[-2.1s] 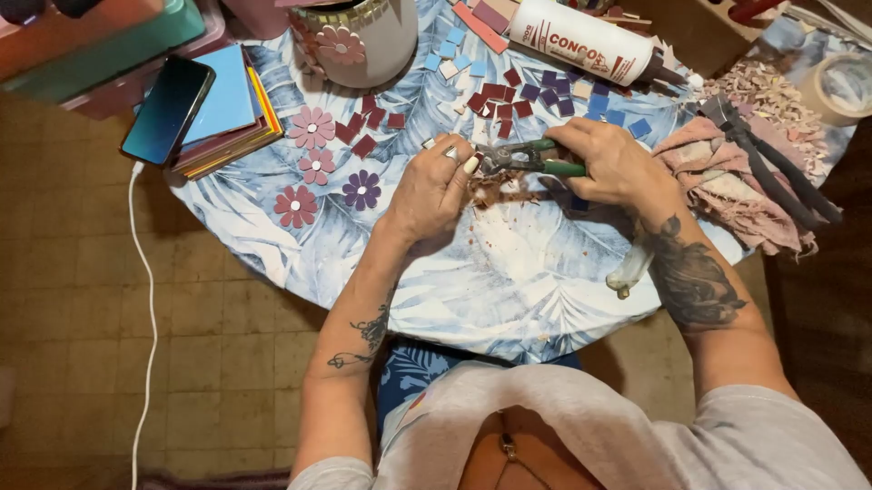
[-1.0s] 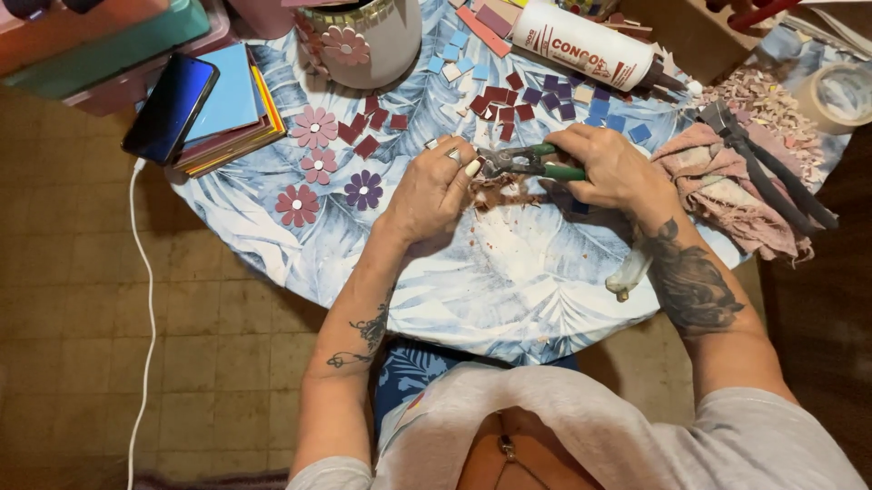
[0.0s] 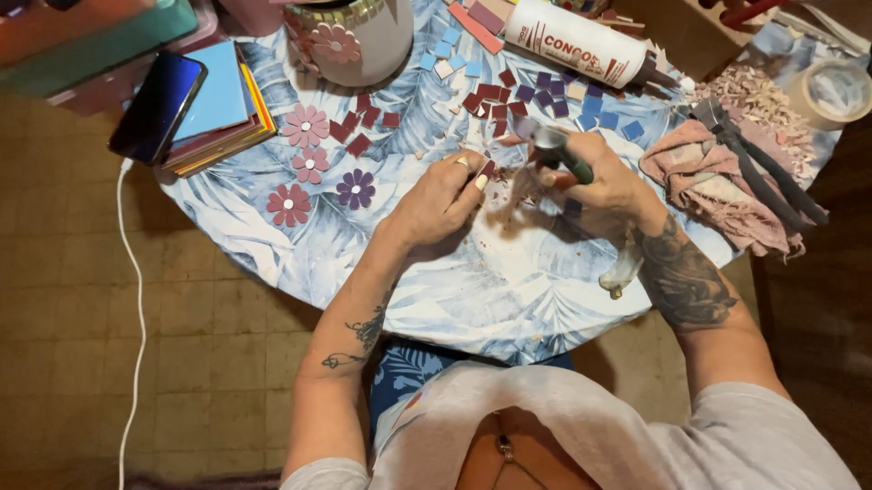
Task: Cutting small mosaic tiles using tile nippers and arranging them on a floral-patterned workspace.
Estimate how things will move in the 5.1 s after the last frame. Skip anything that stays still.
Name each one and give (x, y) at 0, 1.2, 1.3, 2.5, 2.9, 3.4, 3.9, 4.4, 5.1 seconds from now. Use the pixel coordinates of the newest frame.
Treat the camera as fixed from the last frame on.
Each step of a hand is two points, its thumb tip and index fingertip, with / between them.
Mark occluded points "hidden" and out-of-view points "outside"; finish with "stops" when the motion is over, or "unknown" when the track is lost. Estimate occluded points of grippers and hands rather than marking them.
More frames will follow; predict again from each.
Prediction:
green-handled tile nippers: (552, 146) (520, 161) (518, 164) (516, 173) (517, 174) (519, 168) stops
maroon petal-shaped tile: (486, 169) (461, 166) (460, 166) (458, 174) (460, 172) (465, 166) stops
left hand: (481, 176)/(482, 183) (452, 147)/(454, 167) (455, 150)/(451, 163) (456, 156)/(451, 170) (458, 153)/(452, 169) (458, 153)/(457, 171) (458, 153)/(458, 173) (454, 149)/(457, 173) (453, 148)/(456, 170)
right hand: (534, 185)/(521, 169) (560, 185)/(541, 151) (559, 184)/(541, 151) (548, 190)/(533, 163) (547, 188)/(533, 166) (546, 181)/(538, 162) (545, 178)/(537, 162) (545, 176)/(533, 154) (542, 177)/(531, 156)

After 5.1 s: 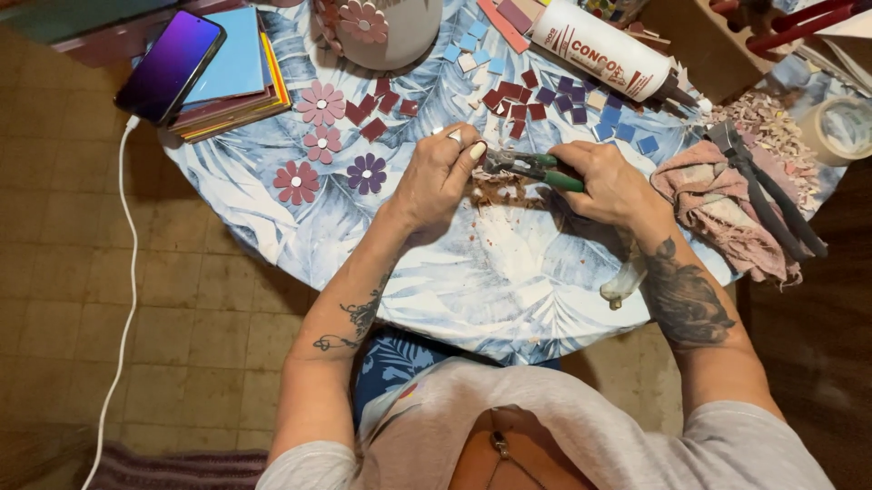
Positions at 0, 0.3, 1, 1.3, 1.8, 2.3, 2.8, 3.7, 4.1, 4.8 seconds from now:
green-handled tile nippers: (533, 166) (533, 166) (534, 165) (534, 165) (534, 166) (535, 168) (534, 167) (544, 150) (559, 131) (556, 132)
maroon petal-shaped tile: (482, 159) (478, 158) hidden hidden hidden hidden hidden hidden (459, 129) (451, 129)
left hand: (475, 142)/(475, 164) (470, 142)/(472, 166) (473, 141)/(477, 163) (475, 144)/(474, 164) (476, 144)/(476, 168) (473, 143)/(476, 165) (478, 146)/(475, 167) (473, 140)/(476, 161) (454, 124)/(464, 114) (420, 100)/(465, 108)
right hand: (556, 181)/(546, 160) (553, 180)/(546, 159) (555, 178)/(549, 159) (556, 185)/(544, 157) (559, 187)/(547, 157) (553, 179)/(548, 165) (554, 184)/(542, 159) (570, 178)/(557, 148) (571, 164)/(566, 133) (565, 162)/(567, 132)

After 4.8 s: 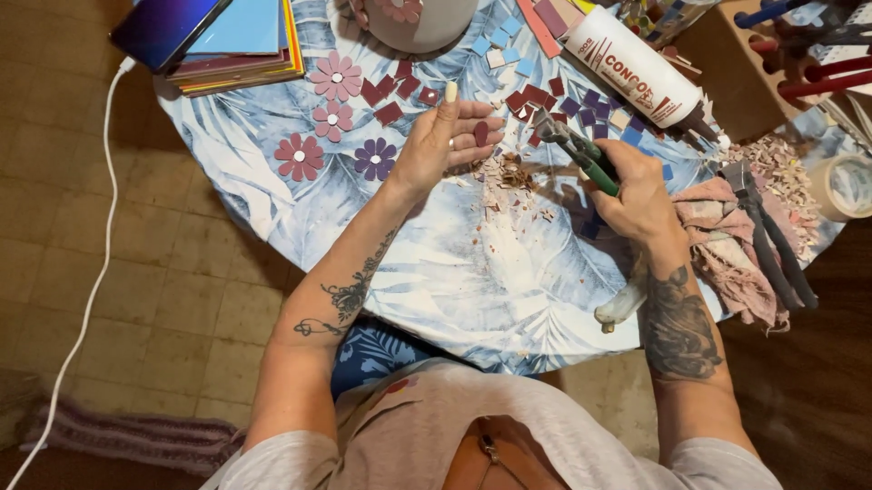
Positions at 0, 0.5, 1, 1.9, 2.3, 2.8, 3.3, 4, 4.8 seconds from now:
green-handled tile nippers: (576, 148) (574, 150) (574, 149) (587, 153) (589, 152) (601, 145) (584, 154) (590, 163) (561, 156)
maroon petal-shaped tile: (481, 133) (490, 136) (490, 140) (228, 130) (238, 116) stops
maroon square tile: (388, 114) (388, 114) (388, 114) (388, 114) (388, 114) (388, 114) (435, 110) (521, 102) (517, 124)
left hand: (447, 94)/(490, 109) (466, 159)/(492, 101) (485, 151)/(502, 120) (229, 137)/(217, 128) (227, 135)/(205, 106) (303, 100)/(310, 89) (354, 101)/(362, 96) (528, 104)/(513, 92) (515, 126)/(512, 107)
right hand: (580, 180)/(587, 150) (588, 182)/(590, 149) (589, 184)/(589, 146) (606, 186)/(599, 138) (598, 182)/(599, 141) (596, 168)/(608, 136) (593, 183)/(602, 135) (600, 196)/(604, 154) (588, 195)/(587, 149)

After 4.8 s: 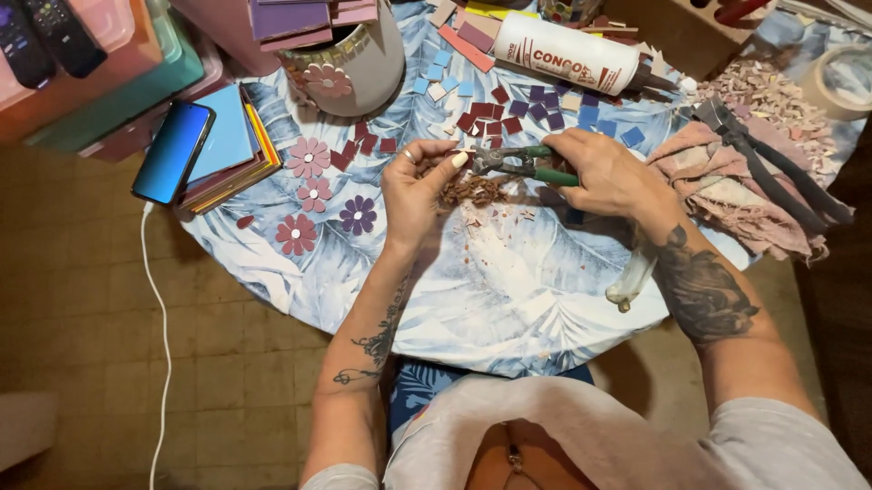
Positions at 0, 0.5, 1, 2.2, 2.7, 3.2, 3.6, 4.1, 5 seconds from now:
right hand: (562, 189)/(546, 147) (566, 180)/(554, 159) (563, 180)/(551, 164) (562, 187)/(545, 149) (553, 175)/(556, 170) (563, 190)/(543, 156) (562, 191)/(541, 154) (559, 194)/(539, 156) (555, 188)/(542, 162)

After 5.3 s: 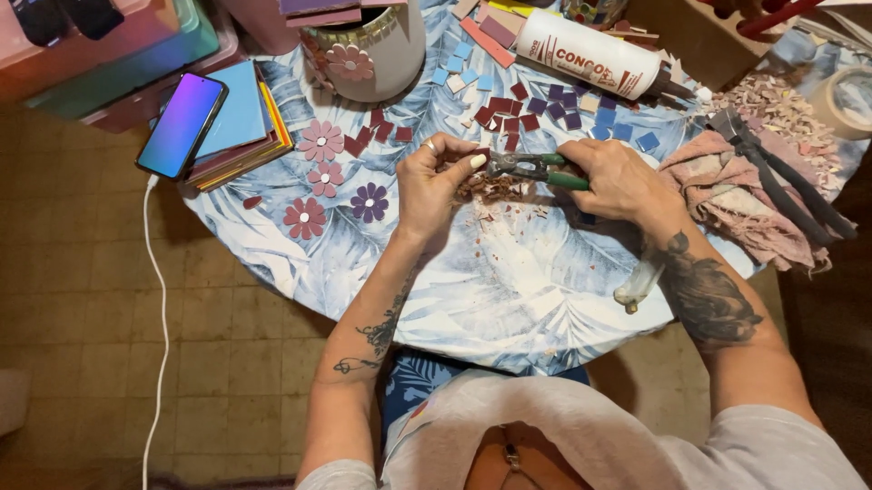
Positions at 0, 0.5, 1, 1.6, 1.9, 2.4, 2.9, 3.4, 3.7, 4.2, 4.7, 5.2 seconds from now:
right hand: (570, 184)/(561, 167) (571, 185)/(556, 155) (575, 188)/(557, 149) (573, 185)/(559, 163) (568, 183)/(561, 167) (566, 183)/(553, 154) (571, 184)/(555, 150) (565, 181)/(565, 164) (566, 185)/(551, 153) (563, 180)/(553, 150) (567, 180)/(578, 173) (571, 186)/(555, 150)

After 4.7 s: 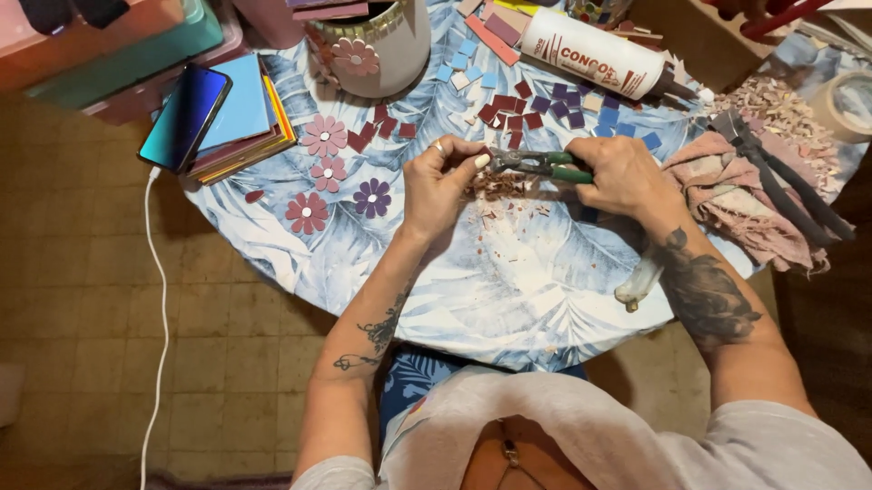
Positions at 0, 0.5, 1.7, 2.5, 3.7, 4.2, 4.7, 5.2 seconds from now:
left hand: (487, 164)/(488, 150) (483, 161)/(486, 146) (478, 164)/(490, 150) (486, 170)/(492, 151) (480, 153)/(472, 138) (483, 152)/(474, 141) (485, 152)/(476, 140) (489, 157)/(482, 143)
right hand: (569, 177)/(580, 170) (573, 183)/(558, 147) (570, 183)/(559, 151) (566, 178)/(568, 166) (563, 178)/(561, 161) (564, 173)/(567, 163) (561, 173)/(559, 147) (570, 173)/(579, 168)

